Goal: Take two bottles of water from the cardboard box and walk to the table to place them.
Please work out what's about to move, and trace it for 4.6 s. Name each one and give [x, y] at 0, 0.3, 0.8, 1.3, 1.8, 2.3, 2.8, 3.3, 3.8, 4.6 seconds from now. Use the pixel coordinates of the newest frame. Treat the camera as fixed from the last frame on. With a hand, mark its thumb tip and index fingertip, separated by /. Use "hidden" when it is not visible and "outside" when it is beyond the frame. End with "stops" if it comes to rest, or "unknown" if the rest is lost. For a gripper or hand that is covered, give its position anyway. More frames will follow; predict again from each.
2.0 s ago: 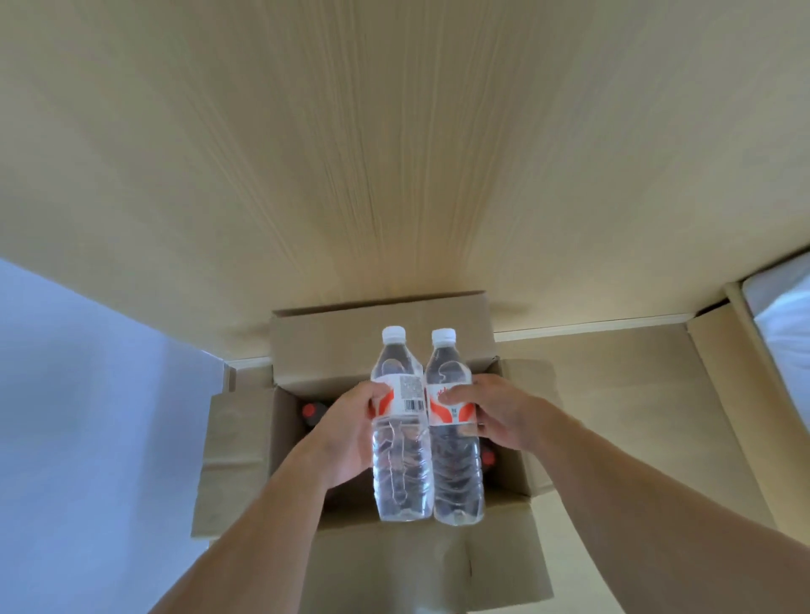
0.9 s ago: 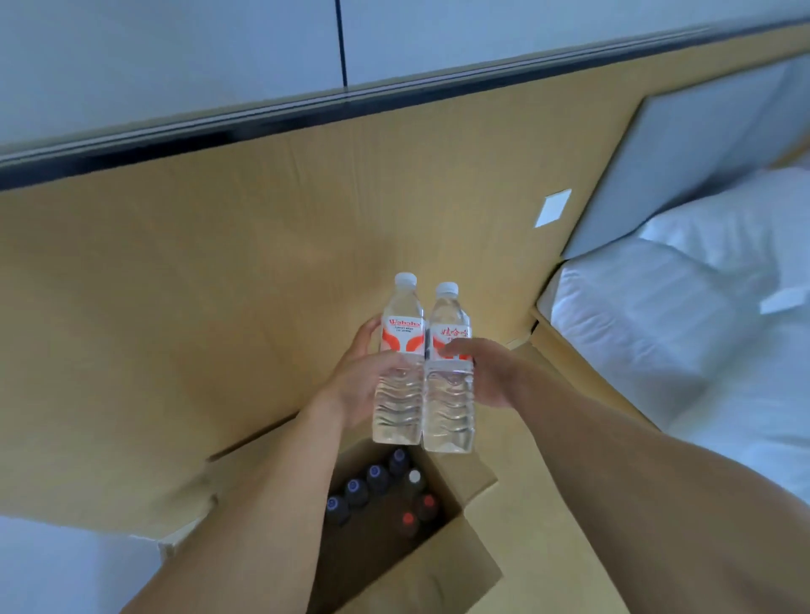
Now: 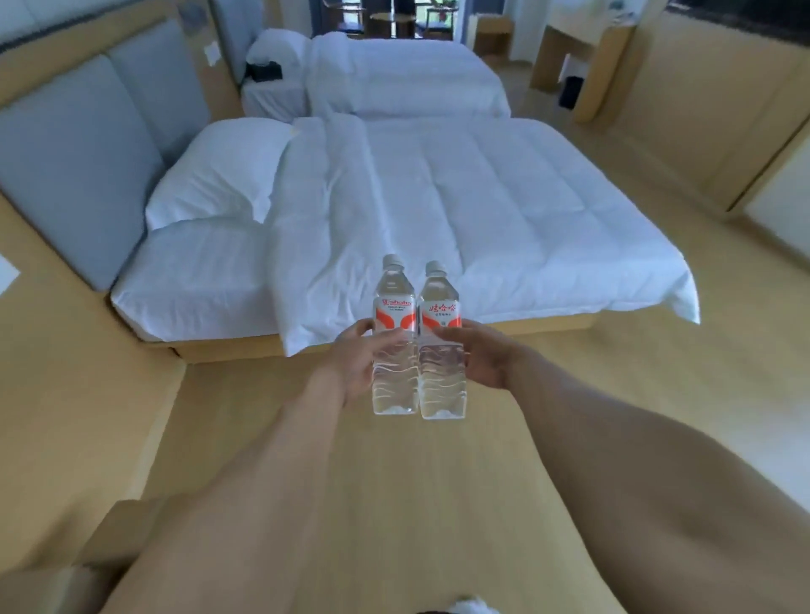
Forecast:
clear water bottle with white cap and red-white label: [394, 339] [578, 330] [763, 330] outside outside outside outside outside [772, 108] [671, 84]
clear water bottle with white cap and red-white label: [440, 344] [632, 348] outside outside outside outside outside outside [788, 111] [685, 82]
left hand: [405, 338]/[396, 329] [598, 334]/[582, 326] [788, 338]/[758, 329] outside outside outside outside outside [781, 106]/[767, 106] [676, 82]/[666, 82]
right hand: [430, 336]/[426, 331] [625, 337]/[617, 333] outside outside outside outside outside outside [789, 108]/[780, 111] [686, 79]/[678, 84]

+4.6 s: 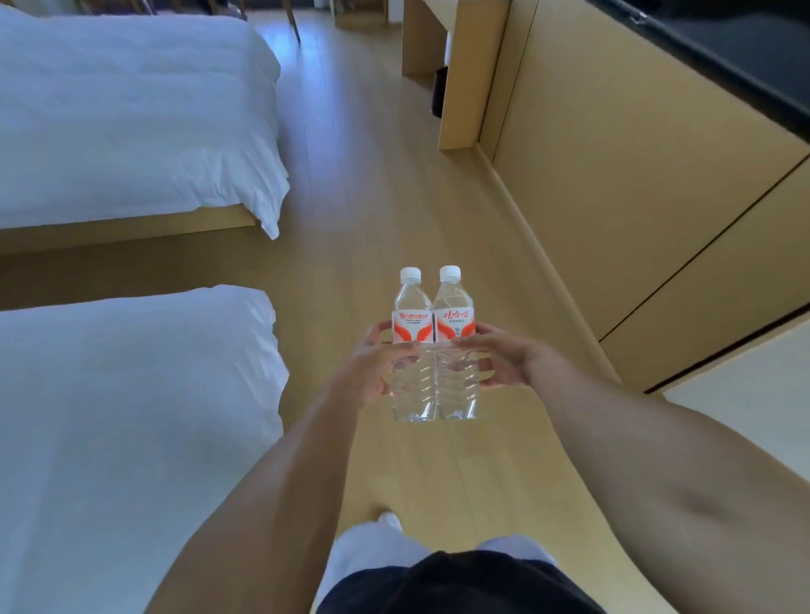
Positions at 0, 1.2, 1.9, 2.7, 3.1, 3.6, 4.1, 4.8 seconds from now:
clear water bottle with white cap and red-white label: [413, 347] [367, 98] [354, 35] outside outside outside outside outside
clear water bottle with white cap and red-white label: [454, 346] [391, 103] [373, 41] [365, 0] outside outside outside outside
left hand: [423, 354]/[407, 328] [373, 96]/[365, 89] [356, 34]/[353, 28] outside outside outside outside outside
right hand: [449, 351]/[446, 335] [388, 100]/[388, 102] [369, 38]/[372, 41] outside/[365, 1] outside outside outside outside

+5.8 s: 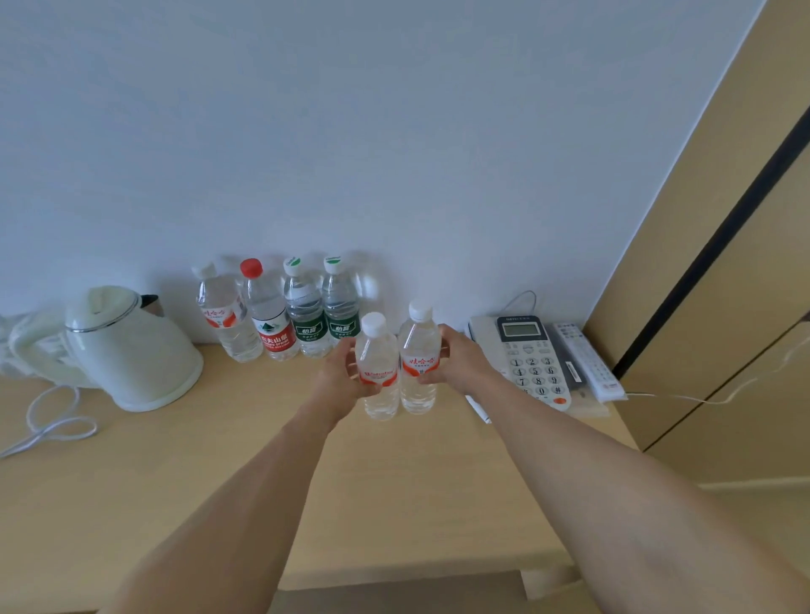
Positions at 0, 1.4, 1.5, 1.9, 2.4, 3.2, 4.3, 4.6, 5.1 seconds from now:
clear water bottle with white cap and red-white label: [377, 368] [380, 352] [379, 342] [375, 314] stops
clear water bottle with white cap and red-white label: [419, 360] [420, 353] [419, 351] [420, 351] [417, 323] [410, 304] stops
left hand: [379, 395]/[370, 349] [381, 313]/[388, 293] [378, 305]/[386, 285] [368, 274]/[381, 262] [369, 271]/[372, 256] [380, 269]/[377, 252] [389, 275]/[379, 253] [388, 268]/[369, 254] [378, 266]/[371, 248]
right hand: [417, 384]/[424, 344] [417, 347]/[425, 317] [418, 347]/[426, 318] [420, 345]/[426, 313] [418, 316]/[426, 290] [413, 297]/[418, 269] stops

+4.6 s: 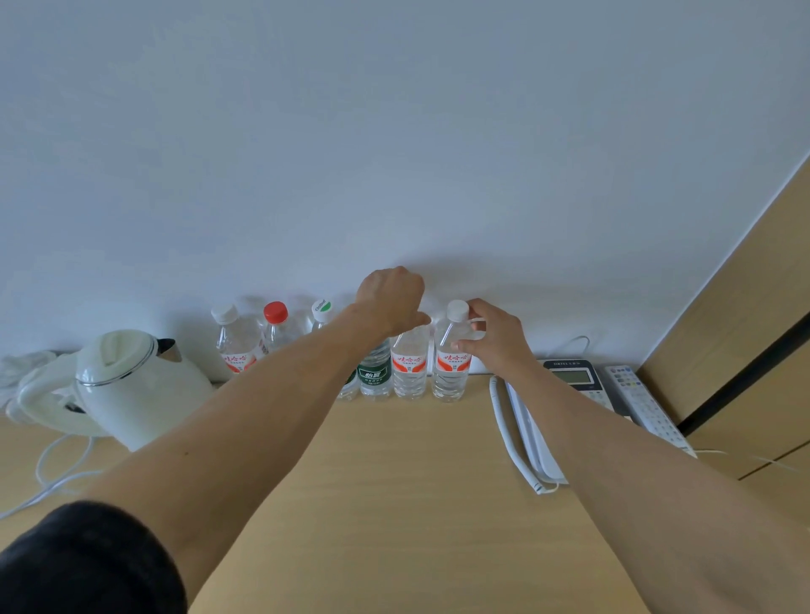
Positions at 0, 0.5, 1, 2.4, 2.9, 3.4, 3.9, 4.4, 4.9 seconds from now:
left hand: [427, 313]/[405, 296] [416, 310]/[408, 288] [409, 325]/[414, 295] [446, 316]/[433, 281] [637, 439]/[620, 386] outside unknown
right hand: [454, 348]/[459, 314] [448, 343]/[455, 309] [444, 343]/[466, 322] [490, 355]/[507, 315] [695, 510]/[717, 457] outside unknown

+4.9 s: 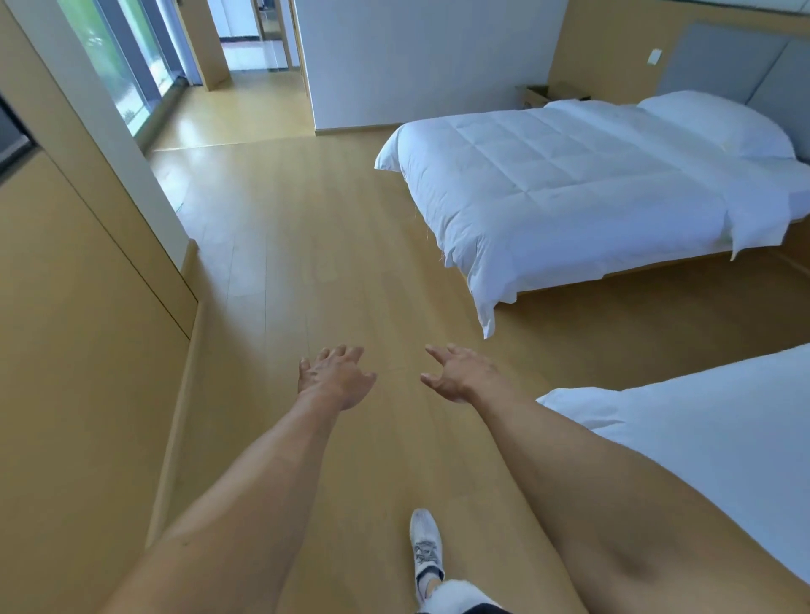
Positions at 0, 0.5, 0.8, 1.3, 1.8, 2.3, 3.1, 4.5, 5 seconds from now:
left hand: [373, 369]/[359, 344] [354, 255]/[342, 246] [344, 220]/[335, 214] [327, 161]/[323, 159] [318, 128]/[314, 127] [318, 101]/[314, 100] [323, 73]/[322, 72] [386, 42]/[389, 42] [423, 41]/[426, 41]
right hand: [422, 373]/[429, 343] [392, 255]/[396, 242] [378, 220]/[382, 211] [355, 160]/[361, 155] [341, 133]/[346, 131] [334, 104]/[337, 102] [336, 77]/[341, 76] [392, 46]/[399, 46] [427, 46]/[434, 47]

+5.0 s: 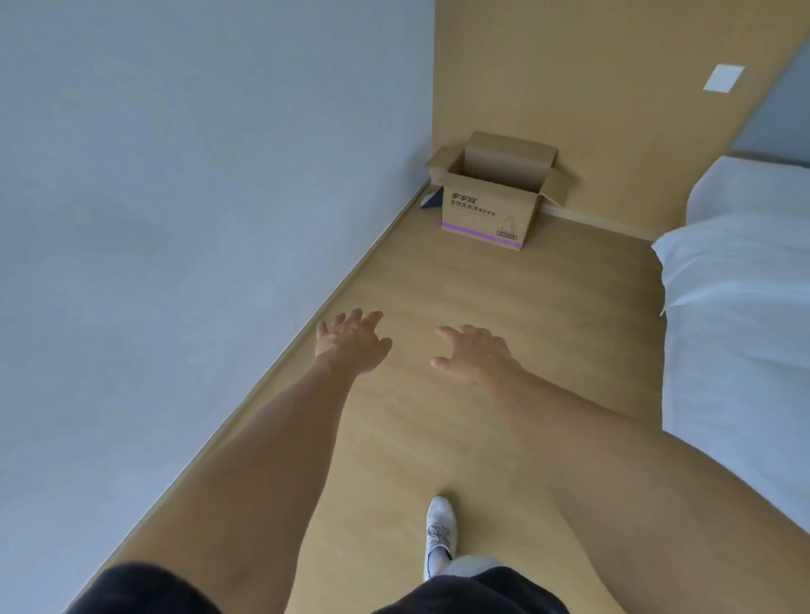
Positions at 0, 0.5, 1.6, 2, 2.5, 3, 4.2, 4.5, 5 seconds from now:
left hand: [386, 336]/[377, 311] [442, 227]/[437, 214] [474, 107]/[476, 107] [488, 93]/[488, 93] [497, 97]/[498, 98] [501, 126]/[501, 128] [462, 192]/[460, 196] [461, 193]/[456, 195] [474, 192]/[475, 198]
right hand: [433, 358]/[440, 328] [471, 250]/[479, 235] [499, 118]/[504, 122] [510, 97]/[516, 95] [514, 100]/[522, 101] [522, 134]/[530, 138] [506, 186]/[511, 189] [506, 188]/[511, 191] [511, 190]/[515, 194]

